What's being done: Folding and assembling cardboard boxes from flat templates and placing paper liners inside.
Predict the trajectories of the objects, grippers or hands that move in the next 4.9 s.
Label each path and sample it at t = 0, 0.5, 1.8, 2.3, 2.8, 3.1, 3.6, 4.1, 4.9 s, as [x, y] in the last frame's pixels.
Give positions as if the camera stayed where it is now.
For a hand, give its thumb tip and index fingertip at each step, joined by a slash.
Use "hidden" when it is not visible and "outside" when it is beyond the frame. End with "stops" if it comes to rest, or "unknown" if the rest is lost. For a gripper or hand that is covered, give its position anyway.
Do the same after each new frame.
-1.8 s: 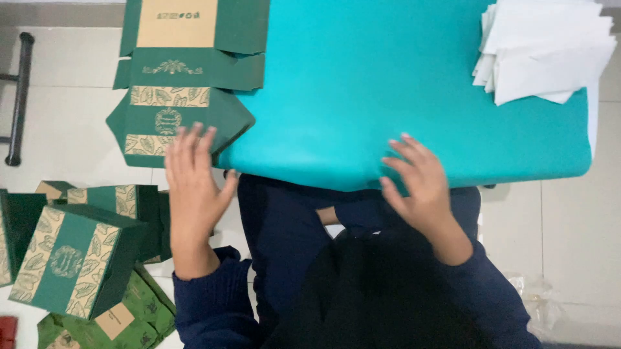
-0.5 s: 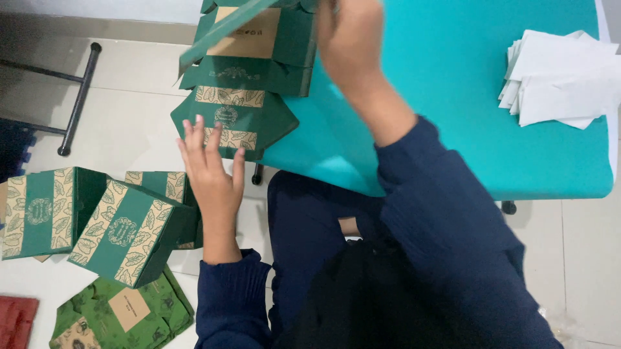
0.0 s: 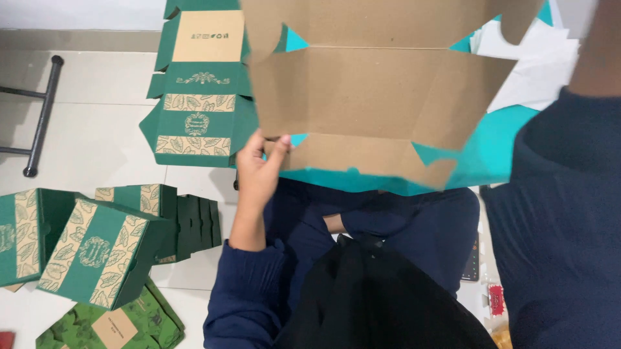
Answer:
green and brown cardboard box template: [374, 78] [389, 92] [390, 76] [392, 76] [391, 74] [390, 76] [384, 78] [384, 106] [392, 107]
left hand: [289, 140]/[285, 135] [363, 182]/[357, 152] [388, 181]/[375, 142] [385, 190]/[375, 140] [385, 191]/[376, 139] [385, 191]/[378, 139] [383, 190]/[377, 145] [379, 208]/[375, 173] [391, 185]/[377, 144]

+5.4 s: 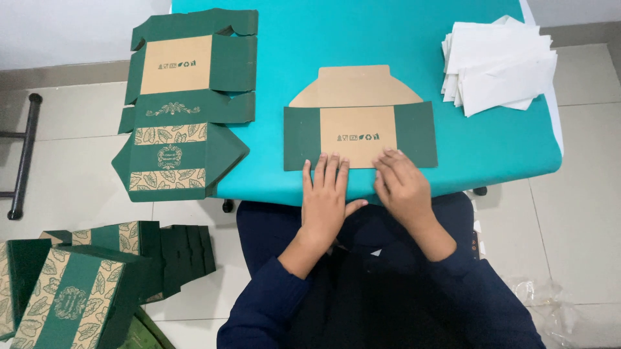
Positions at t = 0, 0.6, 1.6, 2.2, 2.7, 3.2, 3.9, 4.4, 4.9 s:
green and brown cardboard box template: [357, 120] [358, 118] [358, 117] [362, 138] [371, 139] [360, 121] stops
left hand: [367, 205]/[346, 161] [364, 202]/[347, 159] [367, 202]/[348, 160] [312, 178]/[279, 154] [312, 182]/[291, 164] [315, 144]/[287, 121] [351, 211]/[346, 177] [356, 208]/[348, 178] [354, 214]/[347, 177]
right hand: [377, 169]/[373, 160] [370, 172]/[366, 161] [393, 169]/[387, 150] [395, 184]/[425, 152] [412, 179]/[448, 152] [359, 186]/[361, 161] [374, 179]/[370, 172] [359, 186]/[355, 173] [415, 178]/[407, 170]

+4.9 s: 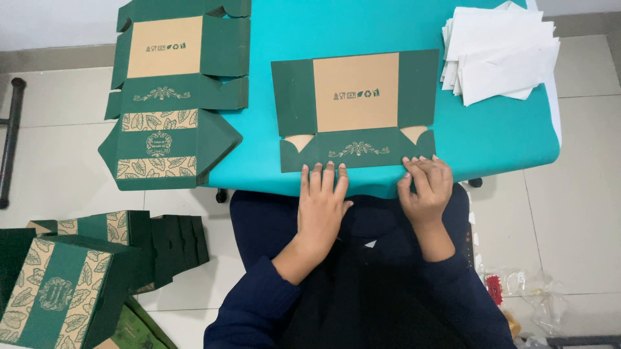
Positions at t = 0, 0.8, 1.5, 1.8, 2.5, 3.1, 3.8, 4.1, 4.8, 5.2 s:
green and brown cardboard box template: [357, 110] [368, 99] [346, 128] [343, 128] [349, 124] [353, 127] stops
left hand: [349, 205]/[343, 167] [345, 202]/[335, 164] [257, 182]/[257, 162] [249, 180]/[246, 165] [261, 162]/[258, 152] [283, 208]/[267, 162] [297, 205]/[282, 155] [295, 202]/[285, 158] stops
right hand: [411, 168]/[403, 160] [430, 122]/[431, 139] [332, 182]/[319, 160] [328, 199]/[324, 168] [281, 192]/[275, 165] [281, 201]/[269, 165] [314, 154]/[307, 143] [306, 175]/[297, 158] [373, 158]/[379, 128] [363, 159]/[366, 147]

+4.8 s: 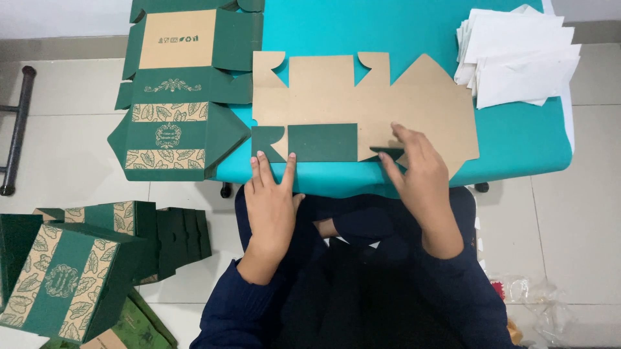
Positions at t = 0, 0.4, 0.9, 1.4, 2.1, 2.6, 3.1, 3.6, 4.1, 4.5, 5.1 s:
green and brown cardboard box template: [363, 120] [365, 119] [362, 119] [364, 118] [363, 116] [364, 116] [360, 124] [388, 104] [362, 98] [373, 91] [375, 91]
left hand: [299, 197]/[292, 155] [302, 195]/[291, 153] [362, 207]/[364, 160] [363, 190]/[368, 159] [368, 196]/[376, 154] [368, 196]/[375, 156] [367, 209]/[368, 167] [364, 202]/[360, 160] [352, 202]/[330, 149] [336, 172]/[332, 142] [336, 184]/[347, 173]
right hand: [383, 157]/[391, 127] [373, 157]/[376, 146] [357, 184]/[372, 152] [364, 190]/[374, 156] [420, 153]/[423, 153] [462, 138]/[469, 134] [462, 129]/[479, 113] [506, 141]/[527, 118] [385, 197]/[386, 180] [361, 178]/[361, 173] [363, 188]/[351, 177]

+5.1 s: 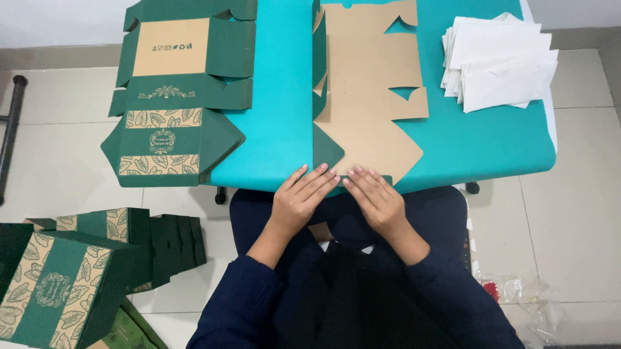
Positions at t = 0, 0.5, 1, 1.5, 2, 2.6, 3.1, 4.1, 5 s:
green and brown cardboard box template: [365, 95] [355, 108] [324, 154] [353, 147] [353, 146] [359, 149] [355, 143] stops
left hand: [329, 186]/[339, 175] [283, 179]/[294, 174] [217, 188]/[227, 183] [234, 165]/[231, 145] [263, 176]/[254, 172] [284, 191]/[269, 175] [314, 193]/[282, 161] [329, 201]/[326, 166] [336, 206]/[335, 166]
right hand: [355, 189]/[344, 179] [380, 182]/[378, 155] [312, 228]/[315, 218] [298, 186]/[294, 173] [285, 188]/[286, 169] [295, 214]/[288, 176] [331, 166]/[335, 144] [374, 205]/[364, 178] [351, 191]/[344, 168]

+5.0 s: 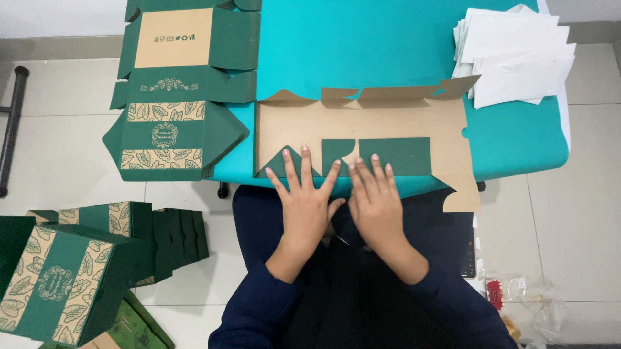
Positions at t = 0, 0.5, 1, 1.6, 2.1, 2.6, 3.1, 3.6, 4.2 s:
green and brown cardboard box template: [363, 134] [364, 134] [361, 130] [357, 132] [362, 133] [357, 126] [356, 118] stops
left hand: [341, 202]/[339, 162] [342, 201]/[339, 162] [380, 206]/[365, 161] [407, 221]/[392, 176] [404, 215]/[408, 169] [384, 162]/[387, 127] [394, 156]/[394, 131] [392, 159]/[391, 148] [387, 159]/[384, 142]
right hand: [356, 187]/[349, 164] [376, 184]/[381, 163] [386, 188]/[388, 163] [445, 160]/[483, 131] [465, 167]/[487, 145] [451, 162]/[448, 138] [431, 145]/[434, 133] [439, 146]/[439, 139] [418, 151]/[417, 142]

